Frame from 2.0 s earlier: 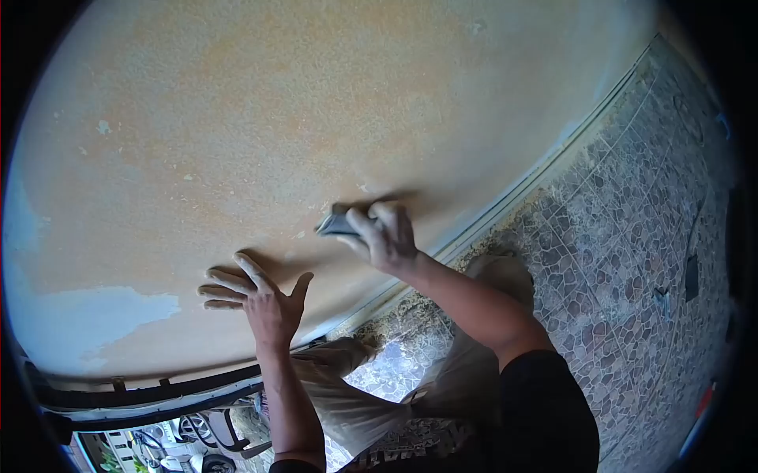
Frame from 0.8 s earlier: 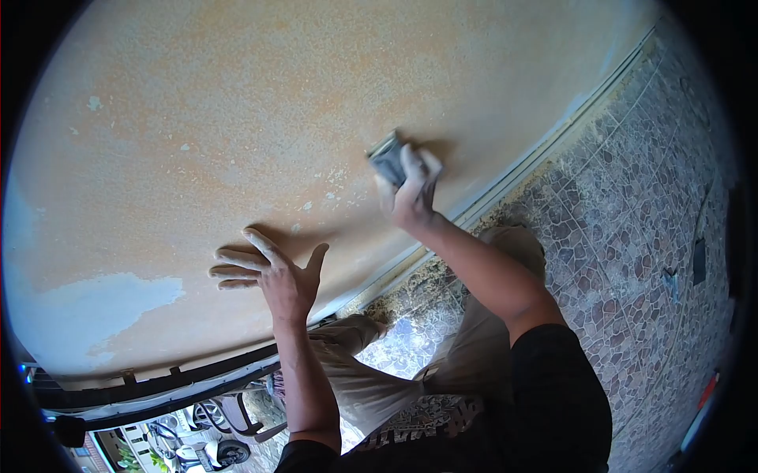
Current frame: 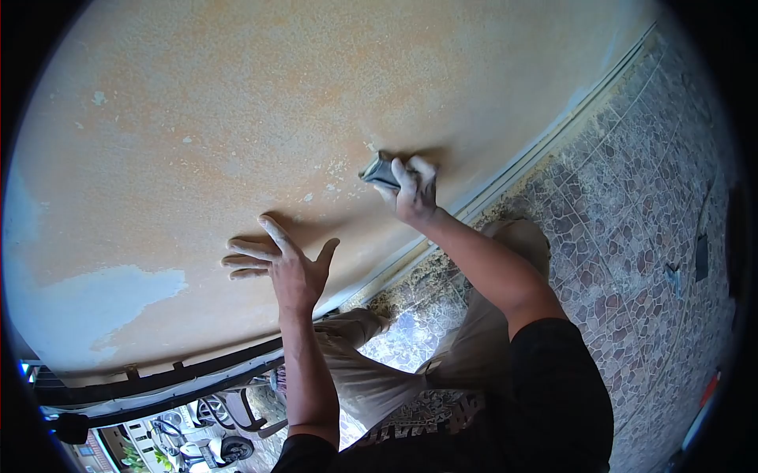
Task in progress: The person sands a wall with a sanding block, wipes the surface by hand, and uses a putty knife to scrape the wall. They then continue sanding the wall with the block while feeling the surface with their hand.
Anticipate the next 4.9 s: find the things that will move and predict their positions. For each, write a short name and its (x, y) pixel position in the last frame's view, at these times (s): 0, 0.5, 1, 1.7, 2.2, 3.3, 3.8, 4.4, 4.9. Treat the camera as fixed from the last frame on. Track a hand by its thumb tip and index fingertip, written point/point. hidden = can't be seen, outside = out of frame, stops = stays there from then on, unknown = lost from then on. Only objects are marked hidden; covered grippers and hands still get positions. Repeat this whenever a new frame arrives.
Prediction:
sanding block wrapped in dark gray sandpaper: (388, 173) (365, 194) (347, 176) (355, 197) (371, 149) (318, 236) (373, 156) (375, 164) (345, 209)
left hand: (333, 241)/(253, 218) (313, 248)/(234, 218) (315, 248)/(233, 224) (317, 244)/(236, 220) (318, 246)/(236, 224) (303, 255)/(225, 249) (300, 256)/(228, 250) (310, 257)/(232, 248) (317, 257)/(236, 251)
right hand: (374, 183)/(391, 162) (357, 203)/(362, 186) (347, 189)/(354, 160) (348, 211)/(355, 188) (351, 169)/(376, 131) (327, 243)/(308, 237) (357, 170)/(381, 136) (360, 176)/(384, 146) (349, 216)/(344, 199)

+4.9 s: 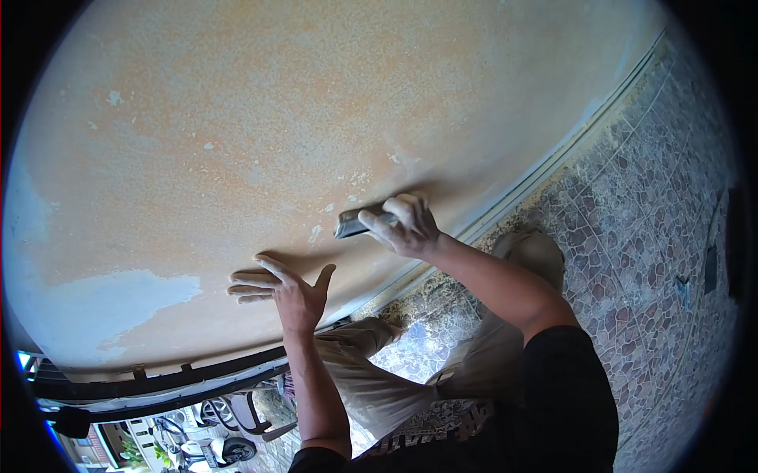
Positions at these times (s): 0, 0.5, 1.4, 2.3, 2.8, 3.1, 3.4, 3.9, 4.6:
sanding block wrapped in dark gray sandpaper: (364, 220) (375, 208) (435, 131) (424, 156) (415, 171) (442, 165) (367, 220) (418, 181) (430, 169)
left hand: (333, 267)/(251, 259) (336, 267)/(252, 258) (343, 272)/(261, 259) (350, 271)/(271, 257) (338, 275)/(280, 255) (254, 275)/(218, 256) (259, 216)/(236, 171) (279, 213)/(268, 171) (325, 238)/(304, 208)
right hand: (367, 227)/(363, 211) (368, 223)/(378, 199) (410, 137)/(448, 107) (398, 166)/(439, 137) (400, 177)/(432, 151) (416, 175)/(450, 155) (363, 232)/(379, 204) (400, 194)/(433, 170) (418, 182)/(438, 152)

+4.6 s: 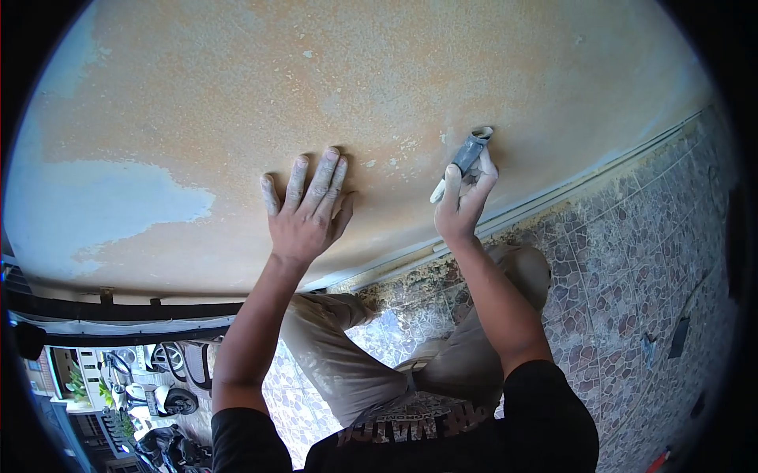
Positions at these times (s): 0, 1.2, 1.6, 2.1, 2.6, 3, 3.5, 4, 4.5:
sanding block wrapped in dark gray sandpaper: (464, 161) (436, 251) (416, 272) (399, 300) (392, 298) (397, 297) (398, 295) (393, 295) (389, 295)
left hand: (348, 195)/(342, 159) (357, 289)/(355, 272) (376, 293)/(370, 265) (377, 294)/(374, 275) (368, 294)/(367, 279) (374, 299)/(375, 284) (306, 276)/(252, 242) (311, 228)/(239, 196) (305, 236)/(242, 205)
right hand: (451, 169)/(475, 147) (442, 237)/(431, 248) (426, 254)/(408, 264) (398, 285)/(390, 295) (390, 287)/(387, 290) (391, 288)/(394, 293) (394, 298)/(407, 289) (388, 301)/(401, 288) (388, 300)/(399, 286)

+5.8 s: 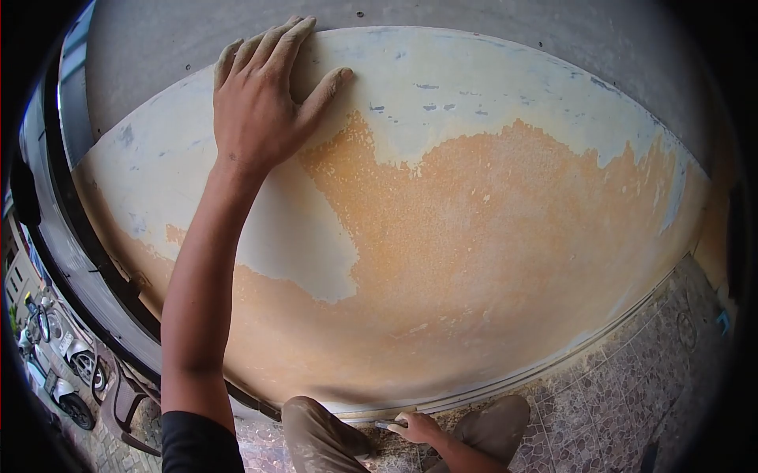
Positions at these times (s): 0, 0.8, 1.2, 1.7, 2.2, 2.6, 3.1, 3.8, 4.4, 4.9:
sanding block wrapped in dark gray sandpaper: (391, 425) (387, 423) (385, 418) (385, 419) (382, 423) (384, 424) (389, 422) (389, 422) (389, 422) (415, 382)
left hand: (344, 75)/(309, 20) (344, 64)/(314, 31) (341, 62)/(316, 26) (336, 62)/(312, 28) (385, 93)/(341, 26) (442, 187)/(442, 121) (407, 258)/(413, 207) (358, 311)/(344, 278) (368, 315)/(343, 276) (343, 321)/(339, 284)
right hand: (389, 428)/(399, 420) (386, 426)/(395, 417) (385, 424)/(393, 415) (386, 425)/(393, 415) (381, 429)/(389, 418) (385, 427)/(393, 417) (386, 425)/(395, 416) (386, 425)/(395, 417) (386, 426)/(395, 418) (419, 382)/(416, 374)

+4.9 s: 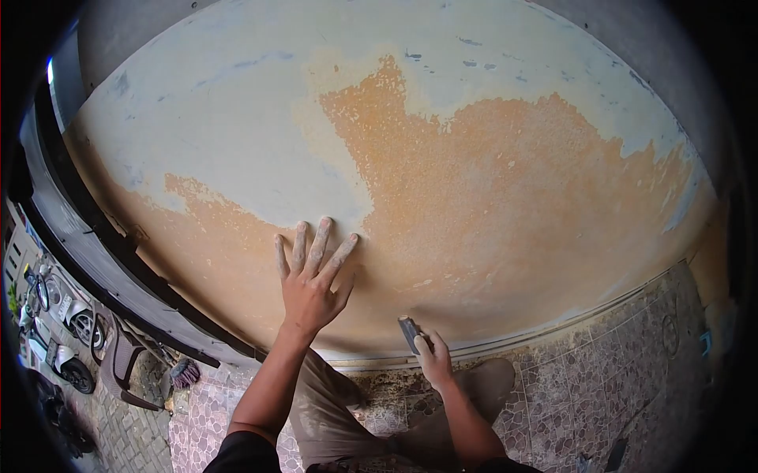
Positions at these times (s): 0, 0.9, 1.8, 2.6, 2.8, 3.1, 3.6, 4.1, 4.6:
sanding block wrapped in dark gray sandpaper: (413, 337) (476, 157) (494, 147) (504, 137) (491, 182) (482, 97) (429, 161) (362, 243) (357, 222)
left hand: (350, 273)/(349, 234) (380, 31)/outside (359, 7)/outside (402, 25)/outside (397, 33)/outside (380, 29)/outside (312, 19)/outside (275, 15)/outside (268, 14)/outside
right hand: (418, 338)/(415, 329) (453, 165)/(483, 136) (471, 160)/(495, 122) (481, 149)/(503, 106) (471, 194)/(493, 159) (457, 112)/(481, 74) (401, 170)/(430, 138) (362, 244)/(360, 223) (351, 232)/(347, 212)

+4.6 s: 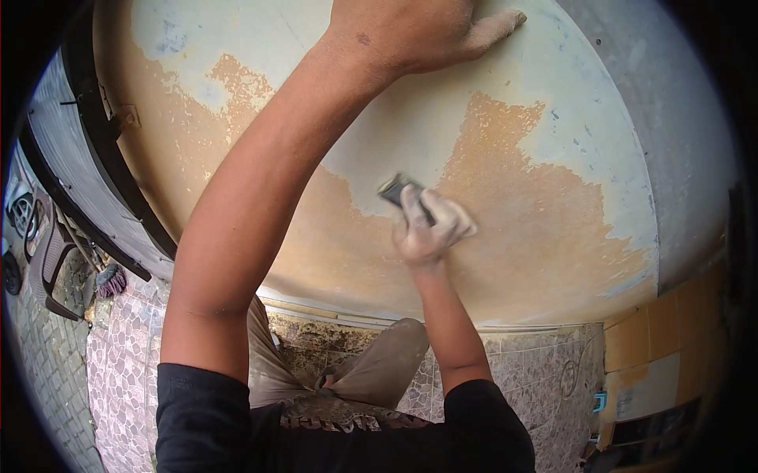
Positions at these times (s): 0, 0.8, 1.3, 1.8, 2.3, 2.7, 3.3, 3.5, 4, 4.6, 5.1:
sanding block wrapped in dark gray sandpaper: (409, 199) (474, 156) (389, 205) (365, 242) (402, 225) (593, 190) (541, 195) (366, 260) (363, 240) (381, 233) (398, 189)
left hand: (513, 5)/outside (514, 5)/outside outside outside outside outside outside outside outside stops
right hand: (394, 203)/(407, 187) (455, 156)/(481, 134) (388, 208)/(380, 197) (366, 247)/(357, 239) (388, 227)/(398, 216) (578, 177)/(604, 180) (528, 178)/(558, 181) (365, 263)/(359, 256) (363, 238)/(361, 230) (375, 237)/(374, 223) (392, 189)/(407, 167)

